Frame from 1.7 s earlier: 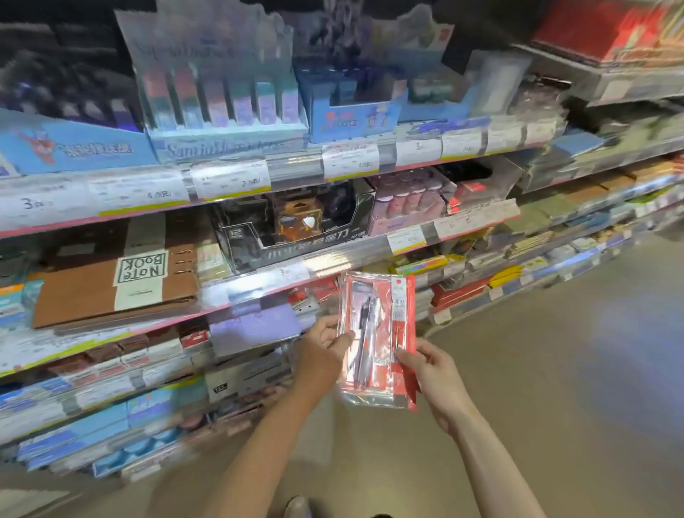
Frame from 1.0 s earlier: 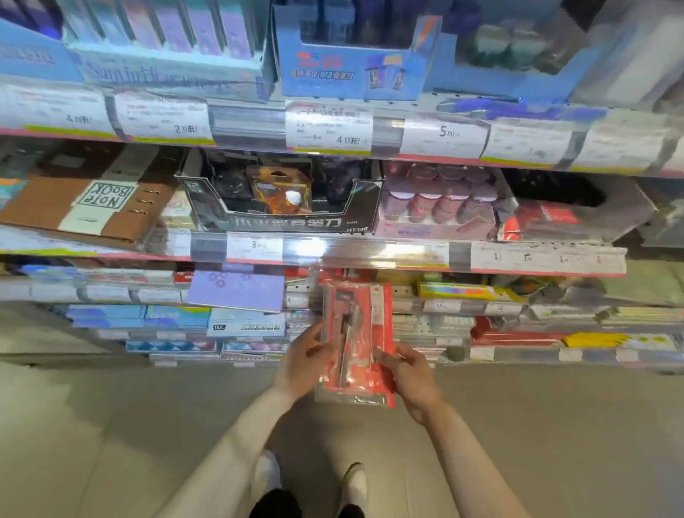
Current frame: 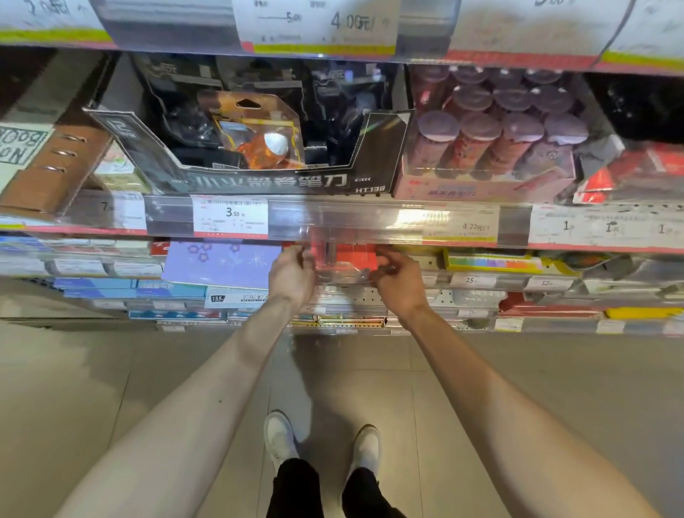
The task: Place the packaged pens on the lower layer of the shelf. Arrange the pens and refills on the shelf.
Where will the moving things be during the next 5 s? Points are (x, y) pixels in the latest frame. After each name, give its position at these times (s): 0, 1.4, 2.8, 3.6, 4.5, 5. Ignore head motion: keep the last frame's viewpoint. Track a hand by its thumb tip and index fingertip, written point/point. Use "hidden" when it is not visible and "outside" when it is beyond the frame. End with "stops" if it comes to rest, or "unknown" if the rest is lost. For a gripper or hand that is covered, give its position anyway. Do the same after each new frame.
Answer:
pen in red and clear packaging: (344, 256) (368, 253) stops
left hand: (304, 253)/(310, 256) (327, 288)/(320, 255) outside outside outside outside
right hand: (378, 275)/(369, 257) (366, 290)/(370, 259) outside outside outside outside

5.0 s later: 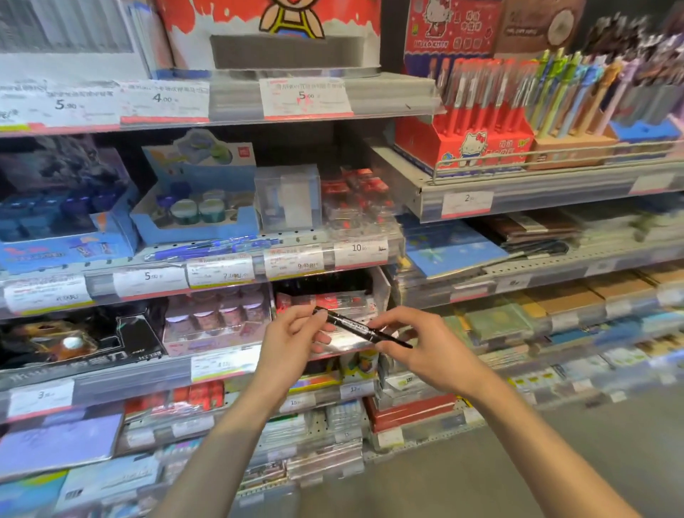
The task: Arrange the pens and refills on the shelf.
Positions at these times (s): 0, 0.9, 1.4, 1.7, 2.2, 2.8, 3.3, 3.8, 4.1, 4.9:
black marker: (361, 328) (353, 310) hidden hidden hidden hidden hidden hidden hidden hidden
clear refill pack with red label: (333, 304) (333, 304) (333, 304) (333, 304) (333, 304) (329, 308) (327, 307) (325, 308) (334, 319) (328, 322)
left hand: (322, 314)/(324, 315) (280, 310)/(279, 285) (265, 292)/(277, 261) (264, 295)/(277, 260) (262, 296)/(278, 258) (294, 327)/(286, 307) (299, 325)/(292, 308) (299, 319)/(300, 313) (313, 313)/(304, 317) (305, 320)/(291, 327)
right hand: (377, 344)/(370, 326) (365, 332)/(369, 320) (330, 294)/(336, 290) (335, 302)/(340, 298) (324, 297)/(331, 289) (366, 305)/(374, 297) (363, 301)/(363, 303) (355, 304)/(365, 307) (364, 333)/(372, 314) (357, 350)/(354, 306)

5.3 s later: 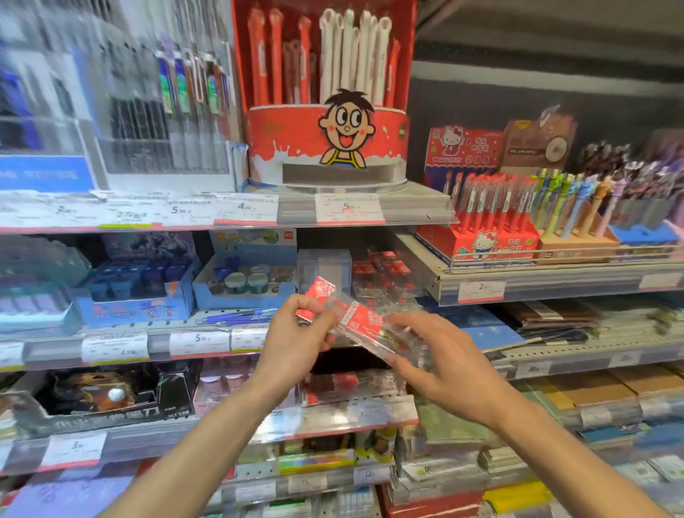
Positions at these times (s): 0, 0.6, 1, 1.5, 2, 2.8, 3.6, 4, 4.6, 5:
clear refill pack with red label: (361, 323) (385, 262) (389, 261) (396, 265) stops
clear refill pack with red label: (351, 385) (351, 385) (351, 385) (351, 385) (351, 385) (351, 385) (350, 399) (355, 431) (336, 414) (300, 339)
left hand: (340, 307)/(324, 312) (329, 288)/(333, 261) (324, 294)/(330, 266) (325, 296)/(328, 268) (299, 394)/(297, 370) (315, 412)/(308, 388) (316, 419)/(312, 421) (348, 420)/(341, 422) (330, 412)/(330, 414) (295, 341)/(292, 334)
right hand: (387, 358)/(385, 317) (389, 270)/(404, 257) (388, 287)/(395, 275) (389, 285)/(397, 264) (403, 386)/(411, 368) (378, 393)/(382, 378) (383, 411)/(391, 398) (386, 453)/(392, 442) (355, 445)/(354, 411) (326, 376)/(328, 339)

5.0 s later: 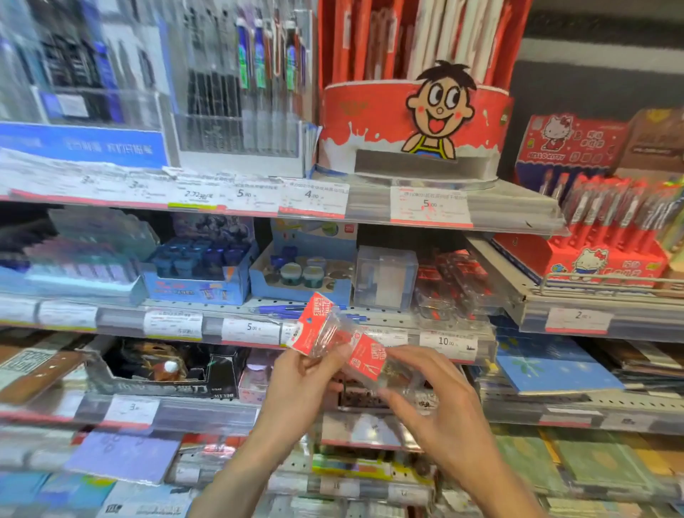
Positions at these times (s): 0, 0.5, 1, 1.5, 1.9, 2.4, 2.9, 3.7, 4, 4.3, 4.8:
clear refill pack with red label: (355, 348) (445, 273) (430, 262) (432, 272) (435, 281) stops
blue gel pen: (294, 312) (294, 312) (294, 312) (294, 312) (294, 312) (294, 312) (294, 312) (294, 312) (294, 312) (294, 312) (314, 309)
left hand: (349, 350)/(346, 341) (385, 290)/(384, 266) (370, 292)/(387, 259) (376, 298)/(387, 263) (384, 300)/(385, 272) (355, 445)/(354, 421) (266, 461)/(272, 441) (185, 417)/(199, 407) (212, 342)/(225, 328) (271, 304)/(282, 292) (293, 310)/(298, 307)
right hand: (380, 394)/(386, 353) (442, 304)/(454, 287) (422, 274)/(434, 273) (432, 295)/(433, 274) (448, 313)/(455, 285) (435, 476)/(437, 446) (352, 495)/(365, 476) (263, 444)/(280, 423) (304, 364)/(311, 349) (347, 307)/(356, 302) (341, 308)/(345, 319)

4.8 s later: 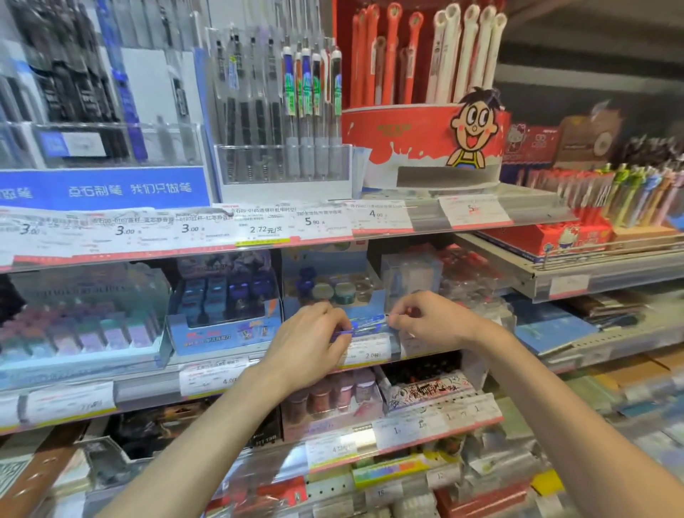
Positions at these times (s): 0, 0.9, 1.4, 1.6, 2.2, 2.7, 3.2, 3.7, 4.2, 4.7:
blue gel pen: (367, 325) (354, 320) (241, 328) (196, 322) (116, 93) outside (124, 59) (144, 81) (148, 96) (148, 96)
left hand: (350, 330)/(349, 326) (339, 336)/(333, 336) (214, 353)/(221, 345) (164, 354)/(176, 342) (101, 161)/(113, 163) (89, 167)/(94, 124) (88, 174)/(91, 124) (86, 171)/(89, 126) (79, 153)/(88, 118) (56, 272)/(63, 234)
right hand: (389, 318)/(394, 328) (375, 303)/(375, 291) (265, 312)/(266, 296) (209, 309)/(211, 292) (111, 59)/(122, 30) outside outside (118, 24)/outside (126, 57)/(145, 26) (142, 242)/(170, 208)

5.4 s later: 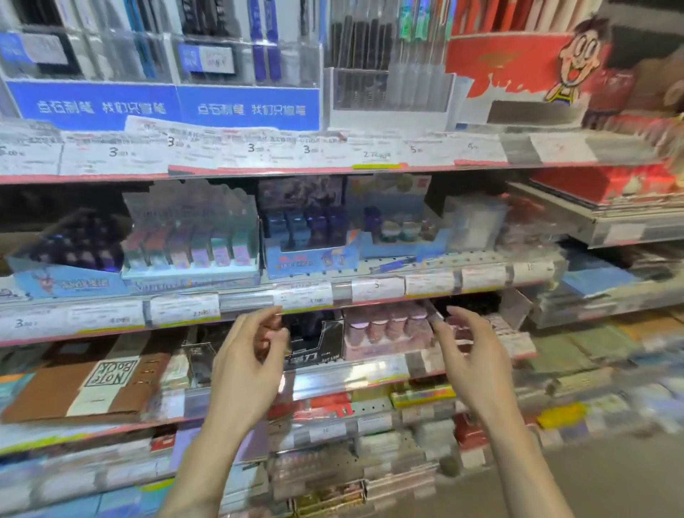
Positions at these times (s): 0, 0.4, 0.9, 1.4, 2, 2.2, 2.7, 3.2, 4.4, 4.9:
blue gel pen: (399, 264) (399, 264) (405, 262) (410, 252) (419, 277) (395, 282) (338, 213) (310, 20) outside outside
left hand: (282, 331)/(284, 309) (337, 285)/(335, 268) (334, 278)/(338, 265) (343, 271)/(343, 258) (392, 291)/(387, 287) (369, 298)/(367, 294) (302, 236)/(303, 234) (269, 72)/(264, 78) (253, 49)/(254, 32) (254, 47)/(255, 30)
right hand: (438, 324)/(445, 310) (444, 262)/(443, 251) (420, 254)/(417, 256) (423, 249)/(423, 253) (430, 272)/(430, 261) (416, 274)/(417, 265) (371, 200)/(371, 193) outside outside outside

